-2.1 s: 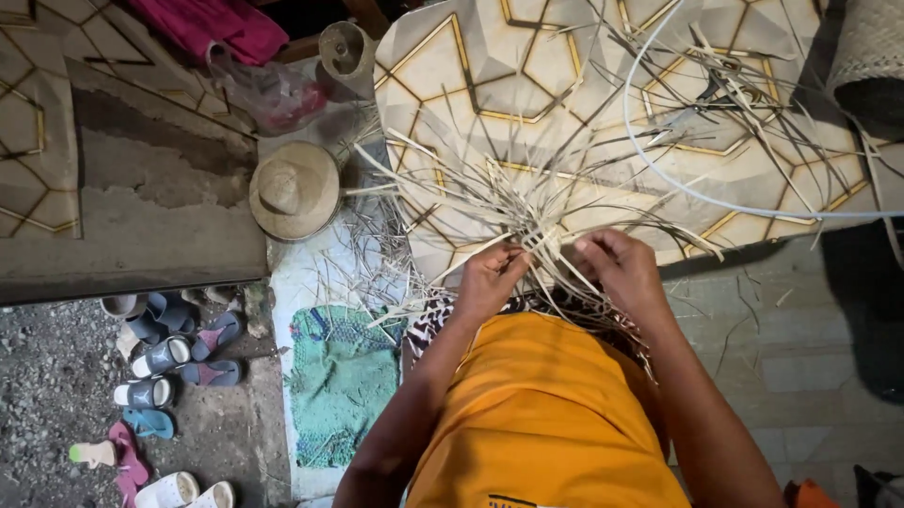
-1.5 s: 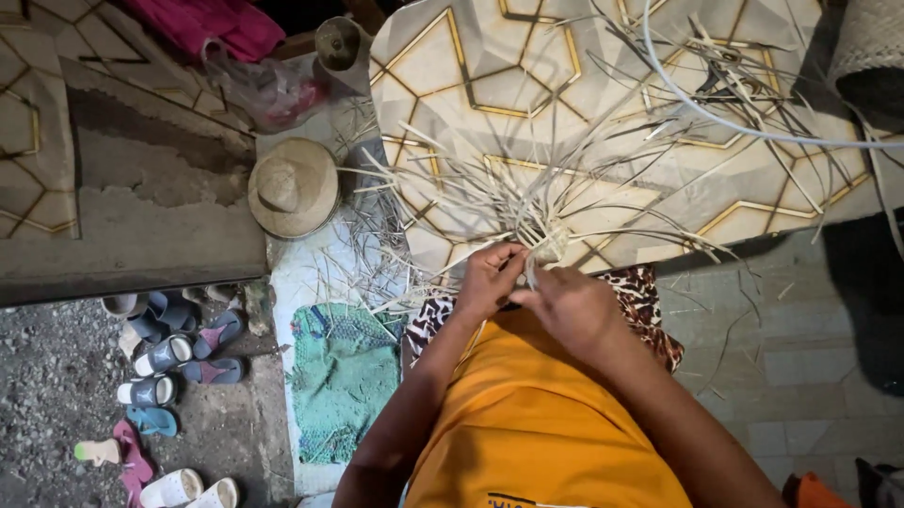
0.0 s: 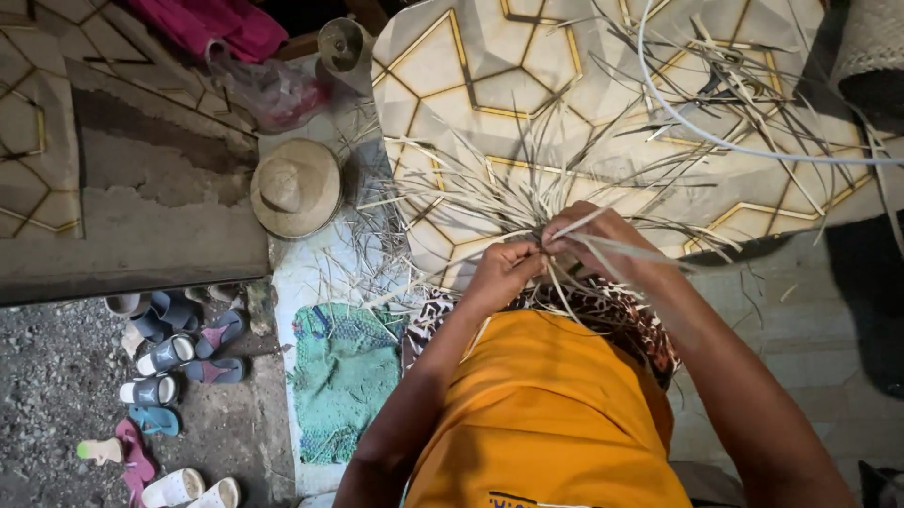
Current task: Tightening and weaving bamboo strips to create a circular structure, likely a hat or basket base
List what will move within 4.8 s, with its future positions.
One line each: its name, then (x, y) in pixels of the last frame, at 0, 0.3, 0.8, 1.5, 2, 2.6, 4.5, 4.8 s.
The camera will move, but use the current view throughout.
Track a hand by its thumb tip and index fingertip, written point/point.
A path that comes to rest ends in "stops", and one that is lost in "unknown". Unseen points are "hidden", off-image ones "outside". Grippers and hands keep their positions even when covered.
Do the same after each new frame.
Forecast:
woven bamboo piece with long loose strips: (545, 240) (546, 237) (545, 235) (557, 235) (557, 238) (550, 245) (535, 219) (535, 232)
left hand: (543, 259)/(549, 261) (531, 256)/(539, 248) (544, 262)/(550, 259) (554, 266)/(555, 250) (552, 261)/(556, 258) (541, 254)/(545, 264) (530, 226)/(531, 225) (535, 237)/(526, 232)
right hand: (547, 259)/(542, 254) (558, 241)/(547, 239) (548, 260)/(543, 256) (572, 255)/(573, 261) (570, 255)/(563, 242) (570, 271)/(562, 266) unknown

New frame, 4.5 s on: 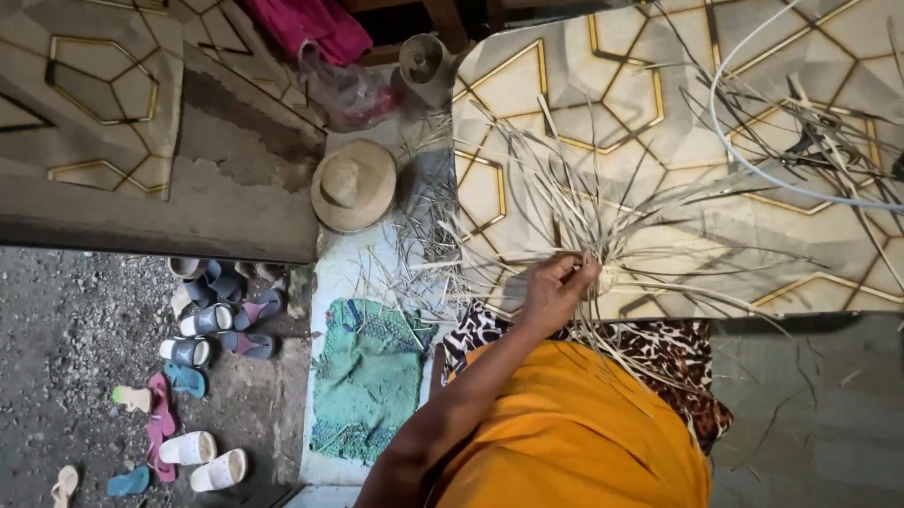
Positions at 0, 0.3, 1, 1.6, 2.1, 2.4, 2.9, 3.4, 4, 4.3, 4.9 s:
woven bamboo piece with long loose strips: (596, 258) (593, 271) (603, 273) (600, 263) (607, 263) (602, 264) (613, 258) (623, 256) (615, 256) (613, 254) (605, 252)
left hand: (591, 265)/(591, 264) (594, 276)/(583, 270) (600, 280)/(594, 288) (597, 274)/(584, 276) (615, 273)/(597, 282) (610, 276)/(594, 283) (603, 274)/(608, 264) (603, 270)/(582, 269) (599, 266)/(597, 269) (599, 270)/(597, 272) (600, 270)/(603, 267)

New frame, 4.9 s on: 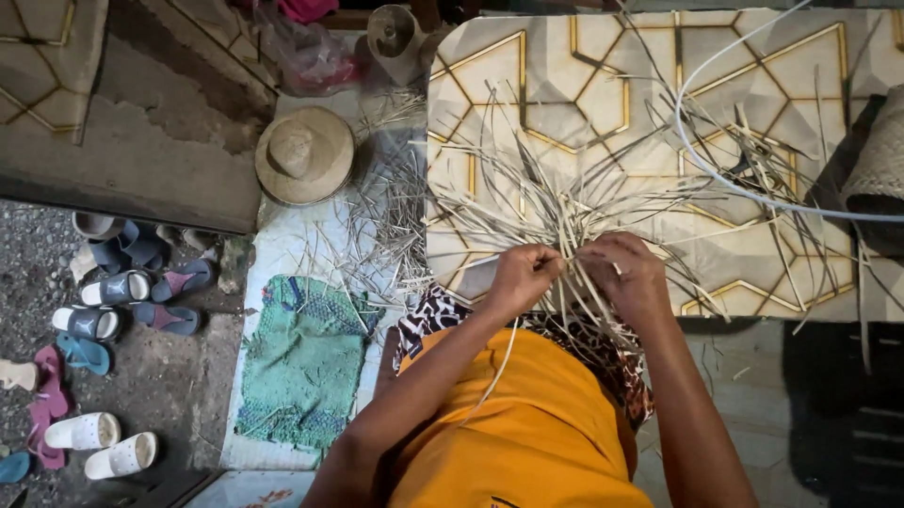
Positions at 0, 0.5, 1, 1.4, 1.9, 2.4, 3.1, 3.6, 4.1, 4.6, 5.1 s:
woven bamboo piece with long loose strips: (569, 243) (568, 244) (568, 248) (568, 248) (564, 250) (563, 251) (567, 251) (569, 254) (565, 256) (554, 255) (566, 258)
left hand: (562, 260)/(564, 257) (559, 261)/(565, 260) (556, 259)/(567, 256) (555, 258)/(561, 257) (564, 273)/(567, 261) (555, 262)/(566, 257) (560, 261)/(566, 255) (562, 275)/(569, 265) (556, 261)/(555, 268) (552, 266)/(549, 267) (564, 272)/(573, 269)
right hand: (584, 255)/(579, 249) (594, 268)/(579, 251) (570, 281)/(572, 270) (567, 281)/(571, 273) (571, 272)/(570, 262) (563, 289)/(564, 275) (573, 282)/(573, 277) (585, 263)/(592, 259) (581, 291)/(567, 284) (573, 273)/(567, 258) (572, 273)/(567, 265)

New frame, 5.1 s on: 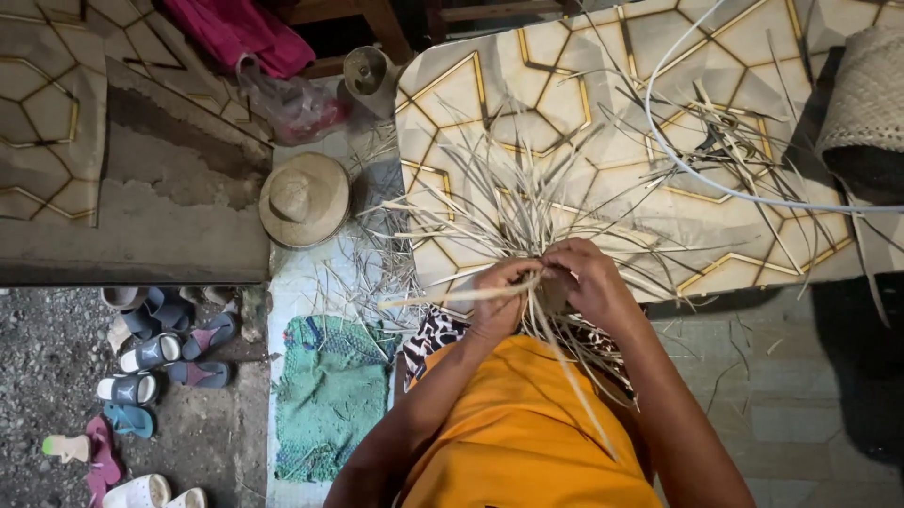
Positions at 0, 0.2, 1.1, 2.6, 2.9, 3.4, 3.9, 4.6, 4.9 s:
woven bamboo piece with long loose strips: (541, 260) (540, 256) (546, 250) (557, 252) stops
left hand: (539, 274)/(549, 269) (533, 264)/(532, 264) (547, 275)/(544, 263) (539, 257)/(543, 255) (541, 258)/(546, 257) (540, 265)/(549, 263) (528, 256)/(537, 261) (549, 267)/(555, 256) (545, 269)/(555, 261)
right hand: (550, 273)/(543, 266) (548, 268)/(547, 269) (540, 283)/(536, 256) (579, 262)/(577, 247) (556, 256)/(547, 247) (556, 278)/(555, 271) (557, 276)/(555, 267) (558, 270)/(561, 258) (558, 268)/(559, 259)

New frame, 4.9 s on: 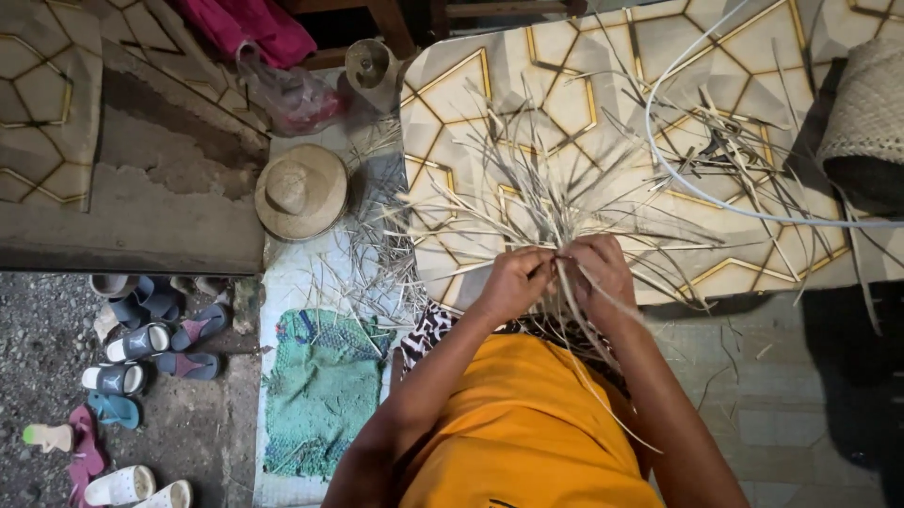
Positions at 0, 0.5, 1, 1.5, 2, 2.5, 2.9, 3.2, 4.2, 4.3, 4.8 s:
left hand: (548, 267)/(558, 260) (549, 273)/(555, 257) (547, 265)/(549, 262) (554, 274)/(556, 264) (548, 258)/(542, 264) (558, 264)/(554, 252) (557, 254)/(544, 260) (556, 242)/(541, 260) (548, 268)/(549, 261) (550, 268)/(552, 262) (554, 275)/(556, 280)
right hand: (562, 267)/(563, 258) (557, 274)/(557, 256) (560, 278)/(563, 272) (566, 255)/(567, 246) (573, 273)/(558, 268) (571, 267)/(565, 262) (524, 311)/(514, 318) (572, 272)/(579, 275) (587, 267)/(580, 263) (581, 271)/(575, 257) (579, 268)/(567, 261)

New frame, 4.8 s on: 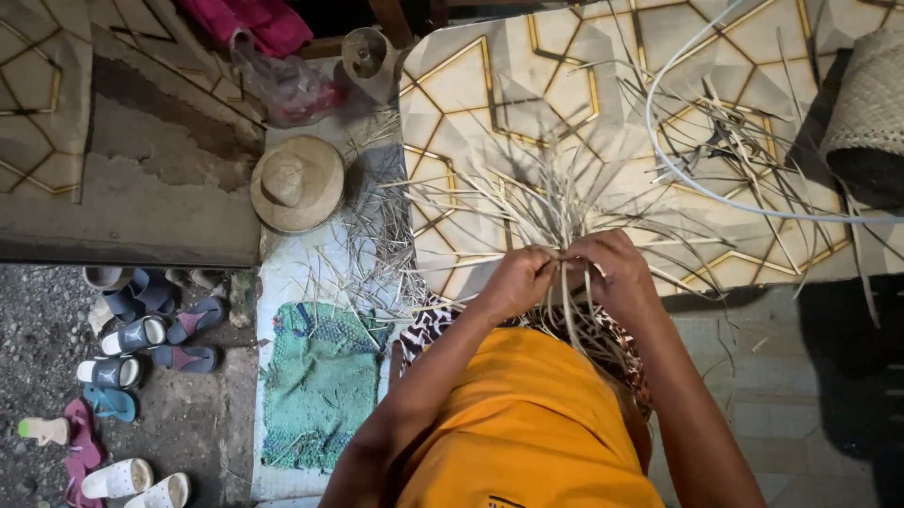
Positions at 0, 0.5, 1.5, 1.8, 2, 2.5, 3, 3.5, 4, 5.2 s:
left hand: (555, 268)/(556, 273) (557, 264)/(559, 267) (557, 253)/(557, 248) (555, 251)/(556, 249) (551, 252)/(554, 249) (555, 269)/(564, 255) (547, 256)/(545, 271) (548, 271)/(548, 276) (548, 269)/(540, 293) (546, 272)/(533, 286)
right hand: (580, 261)/(569, 253) (570, 266)/(571, 251) (572, 274)/(563, 268) (570, 274)/(561, 267) (570, 277)/(557, 267) (574, 265)/(562, 259) (554, 282)/(553, 268) (565, 274)/(557, 258) (566, 271)/(559, 251) (566, 264)/(560, 253)

